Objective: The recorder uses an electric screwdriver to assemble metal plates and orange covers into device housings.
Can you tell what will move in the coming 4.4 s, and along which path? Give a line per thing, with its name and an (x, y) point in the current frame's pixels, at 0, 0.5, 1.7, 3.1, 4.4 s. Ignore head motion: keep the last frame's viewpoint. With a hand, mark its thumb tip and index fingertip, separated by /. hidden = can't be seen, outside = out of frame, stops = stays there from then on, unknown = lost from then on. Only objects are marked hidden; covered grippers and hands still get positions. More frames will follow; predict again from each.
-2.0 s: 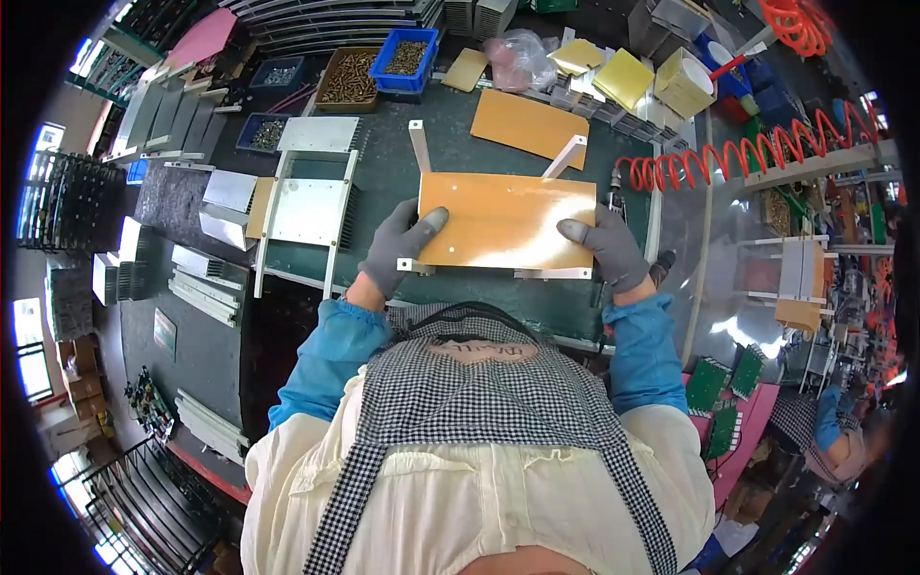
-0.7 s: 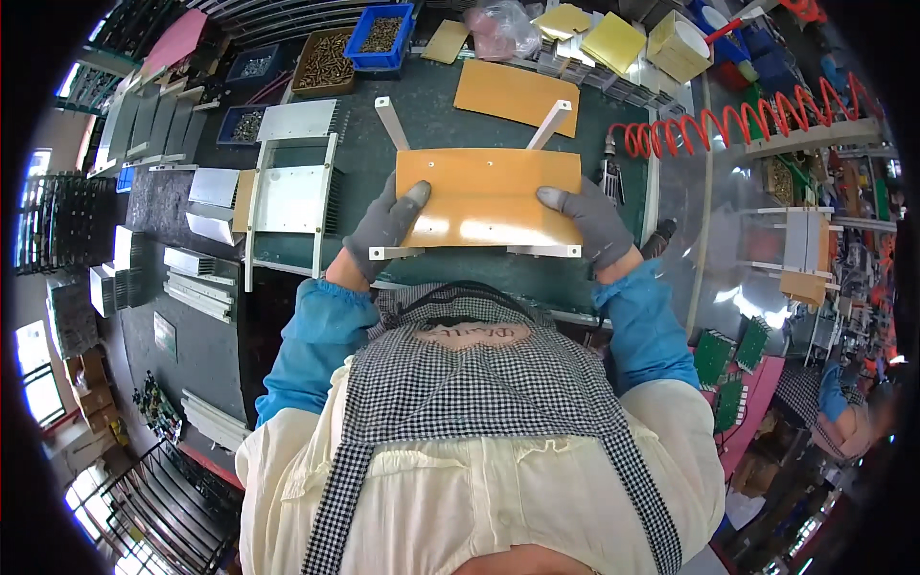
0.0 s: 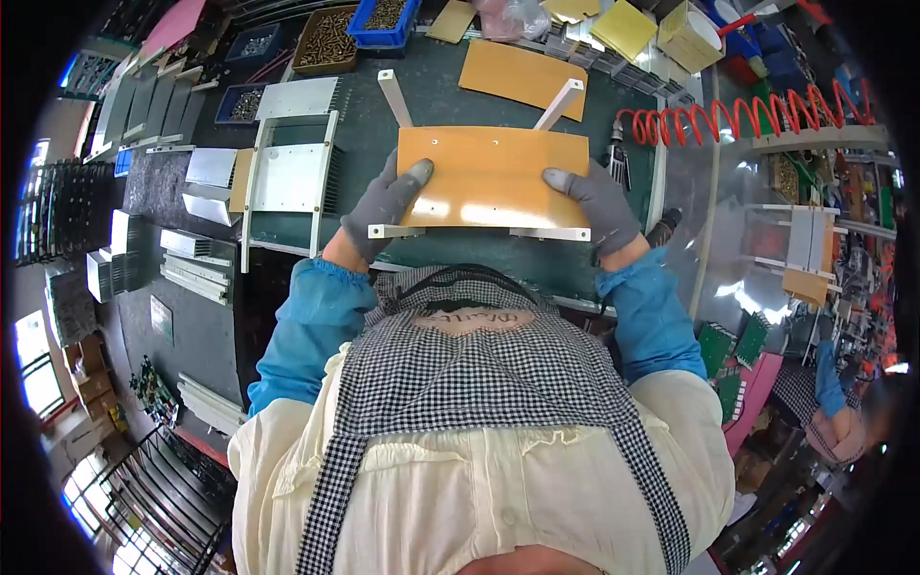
aluminium heat-sink housing with white posts: (484, 185) (484, 185) (459, 191) stops
left hand: (426, 166)/(423, 149) (427, 166)/(426, 146) (339, 140)/(343, 117) (256, 100)/(260, 92) (230, 109)/(236, 101)
right hand: (552, 175)/(543, 153) (575, 164)/(575, 142) (479, 216)/(470, 188) stops

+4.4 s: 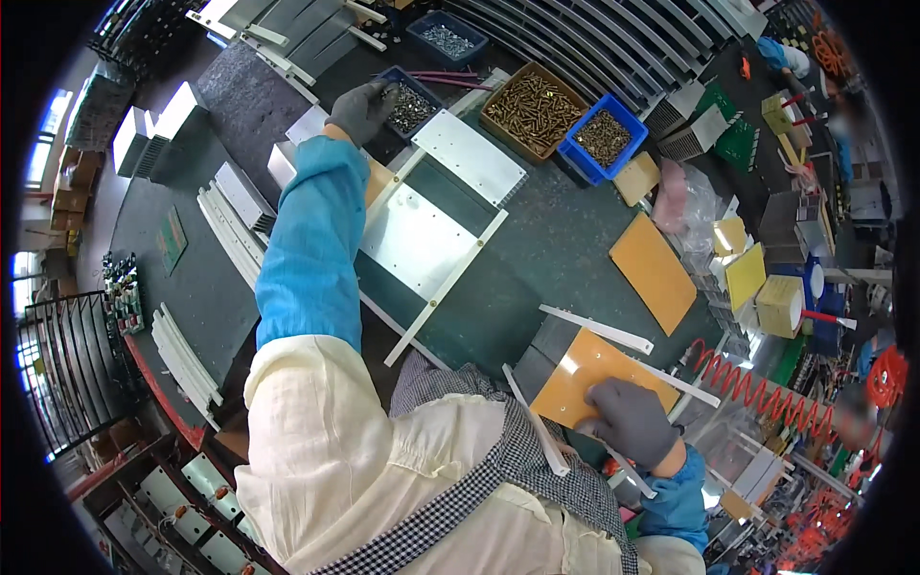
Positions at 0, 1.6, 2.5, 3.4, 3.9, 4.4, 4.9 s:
aluminium heat-sink housing with white posts: (575, 381) (612, 399) (614, 407) (612, 404) (613, 403) (611, 404) (607, 413)
orange cover sheet: (604, 388) (626, 407) (626, 411) (624, 408) (623, 409) (621, 408) (618, 415)
silver power screwdriver with red coiled hose: hidden (701, 417) (740, 457) (736, 423) (737, 431) (721, 423) (721, 409)
handful of small screws: (385, 98) (602, 377) hidden (624, 361) hidden hidden hidden
left hand: (380, 88)/(389, 83) (619, 354)/(625, 348) (632, 357)/(626, 363) (632, 348)/(623, 365) (632, 353)/(633, 355) (617, 356)/(631, 352) (622, 360)/(635, 358)
right hand: (586, 428)/(595, 401) (597, 443)/(595, 410) (730, 474)/(743, 445) (746, 427)/(777, 400) (732, 420)/(764, 405) (692, 413)/(733, 394) (687, 407)/(722, 386)

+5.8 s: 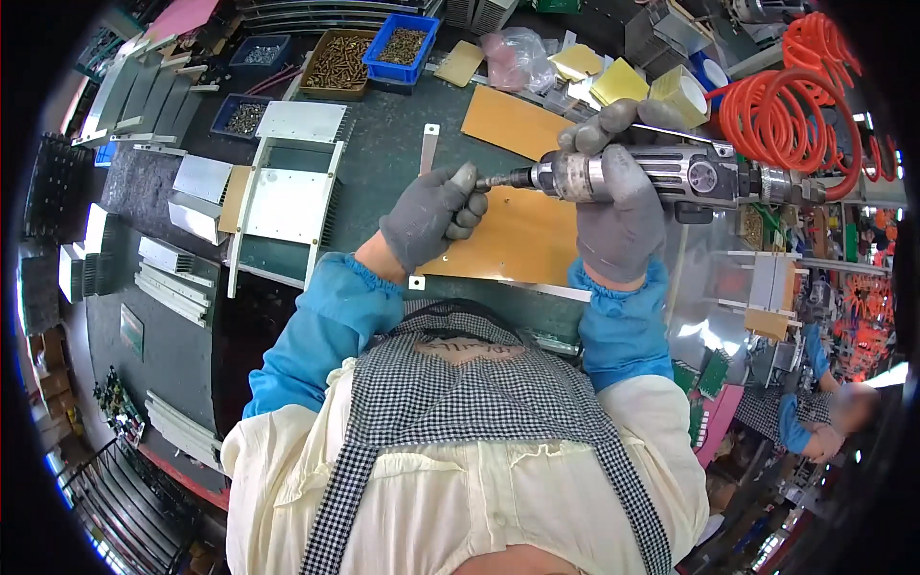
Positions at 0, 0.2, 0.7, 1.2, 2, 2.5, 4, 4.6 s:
aluminium heat-sink housing with white posts: (500, 230) (500, 230) (491, 234) (479, 240) (481, 238) stops
orange cover sheet: (515, 234) (515, 234) (508, 235) (480, 255) (465, 264) (511, 240) (500, 238) (499, 238)
silver power screwdriver with red coiled hose: (640, 175) (638, 173) (653, 300) (542, 262) (512, 238) (665, 280) (606, 272) (587, 263)
left hand: (471, 166)/(479, 189) (475, 162)/(481, 192) (469, 168)/(491, 175) (472, 175)/(497, 177) (480, 180)/(497, 170) (478, 166)/(489, 185) (480, 201)/(498, 187) (490, 196)/(504, 190)
right hand: (618, 156)/(649, 103) (613, 155)/(646, 103) (611, 281)/(660, 203) (475, 250)/(506, 198) (441, 244)/(461, 198) (622, 232)/(688, 183) (548, 244)/(594, 219) (533, 239)/(584, 205)

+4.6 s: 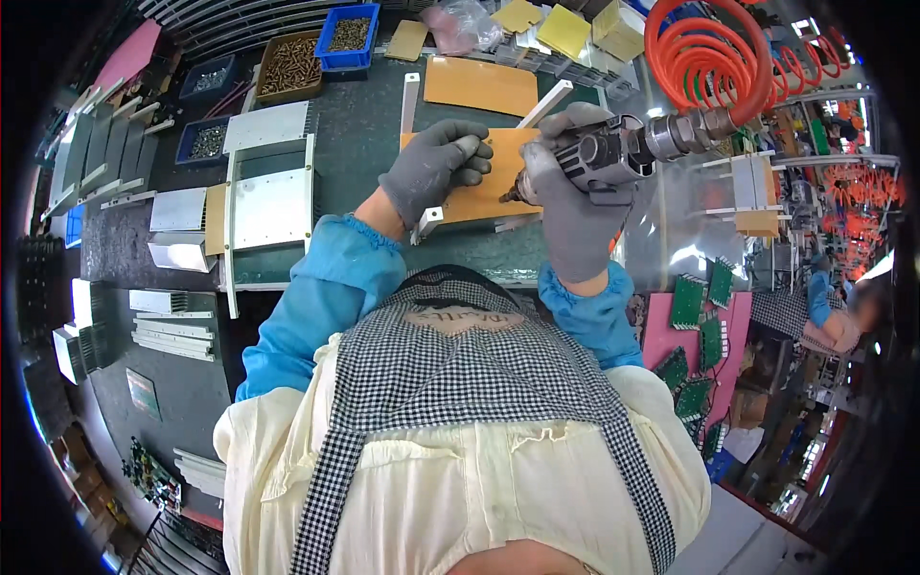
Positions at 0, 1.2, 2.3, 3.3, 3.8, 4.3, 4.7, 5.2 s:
aluminium heat-sink housing with white posts: (482, 178) (467, 173) (480, 178) (456, 196) (446, 207) (476, 80) (467, 150) (464, 151)
orange cover sheet: (493, 175) (474, 164) (487, 169) (476, 186) (475, 195) (586, 115) hidden hidden
silver power screwdriver with red coiled hose: (589, 158) (520, 67) (685, 54) (584, 187) stops
left hand: (474, 140)/(484, 134) (502, 171)/(504, 180) (496, 165)/(509, 169) (392, 175)/(406, 191) (391, 163)/(409, 172) (373, 39)/(397, 29) (384, 126)/(390, 113) (381, 128)/(384, 113)
right hand: (533, 150)/(572, 109) (472, 72)/(505, 35) (688, 40)/(700, 7) (528, 175)/(511, 167) (510, 165)/(489, 168) (533, 113)/(534, 65) (531, 159)/(534, 138) (520, 106)/(519, 67)

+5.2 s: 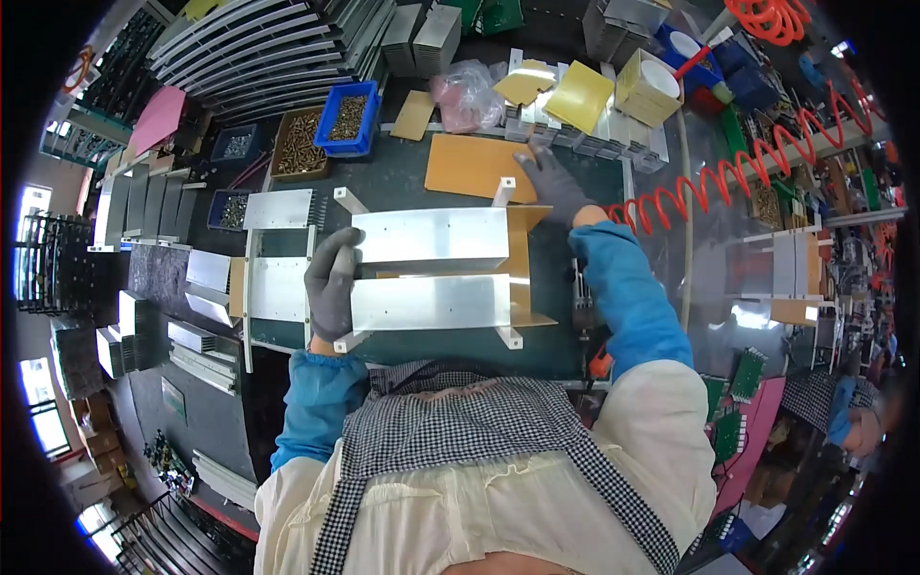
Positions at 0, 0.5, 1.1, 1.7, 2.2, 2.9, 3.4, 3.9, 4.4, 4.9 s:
aluminium heat-sink housing with white posts: (431, 270) (432, 270) (437, 300) stops
orange cover sheet: (486, 165) (488, 166) (636, 240) (453, 241) (455, 239) (448, 252) stops
silver power screwdriver with red coiled hose: (582, 295) (582, 295) (582, 295) (582, 295) (582, 295) (582, 295) (582, 295) (584, 289) (716, 356) (311, 491)
handful of small screws: hidden hidden hidden hidden hidden hidden (332, 244) (327, 251) (321, 260) (312, 273)
left hand: (344, 254)/(352, 233) (369, 213)/(374, 202) (364, 268)/(374, 208) (356, 260)/(362, 254) (374, 201)/(369, 190) (382, 238)/(380, 213) (320, 235)/(333, 215) (320, 243)/(328, 219) (289, 227)/(319, 236) (277, 249)/(322, 269)
right hand: (522, 195)/(521, 149) (547, 187)/(541, 174) (540, 301)/(539, 275) (570, 263)/(584, 221) (544, 227)/(547, 218) (496, 253)/(502, 209) (589, 232)/(606, 205) (573, 298)/(602, 272) (770, 352)/(790, 280) (366, 369)/(378, 276)

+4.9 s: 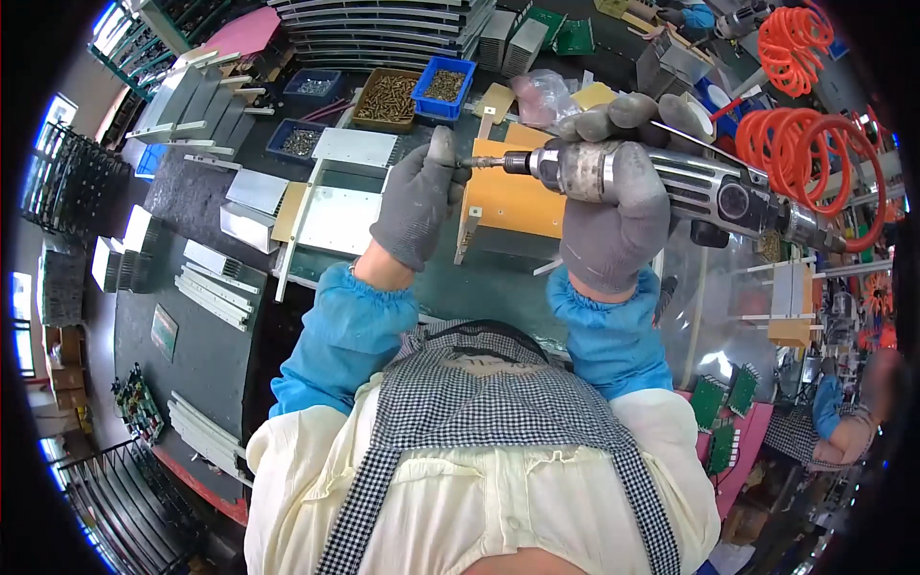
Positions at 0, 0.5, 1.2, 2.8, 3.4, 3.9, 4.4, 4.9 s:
silver power screwdriver with red coiled hose: (654, 180) (658, 154) (662, 103) (641, 105) (580, 107) (590, 103) (594, 110) (582, 126)
handful of small screws: (459, 162) (482, 155) hidden (440, 169) (449, 167) (457, 166) hidden hidden
left hand: (443, 127)/(461, 167) (469, 119)/(484, 151) (495, 187)/(473, 146) (419, 157)/(436, 149) (433, 152)/(450, 150) (446, 145)/(463, 172) (442, 153)/(457, 155) (446, 154)/(462, 150)
right hand: (627, 160)/(678, 95) (661, 135)/(683, 104) (626, 99)/(646, 74) (648, 90)/(650, 59) (583, 86)/(615, 48) (580, 87)/(606, 53) (588, 98)/(610, 61) (532, 134)/(540, 94)

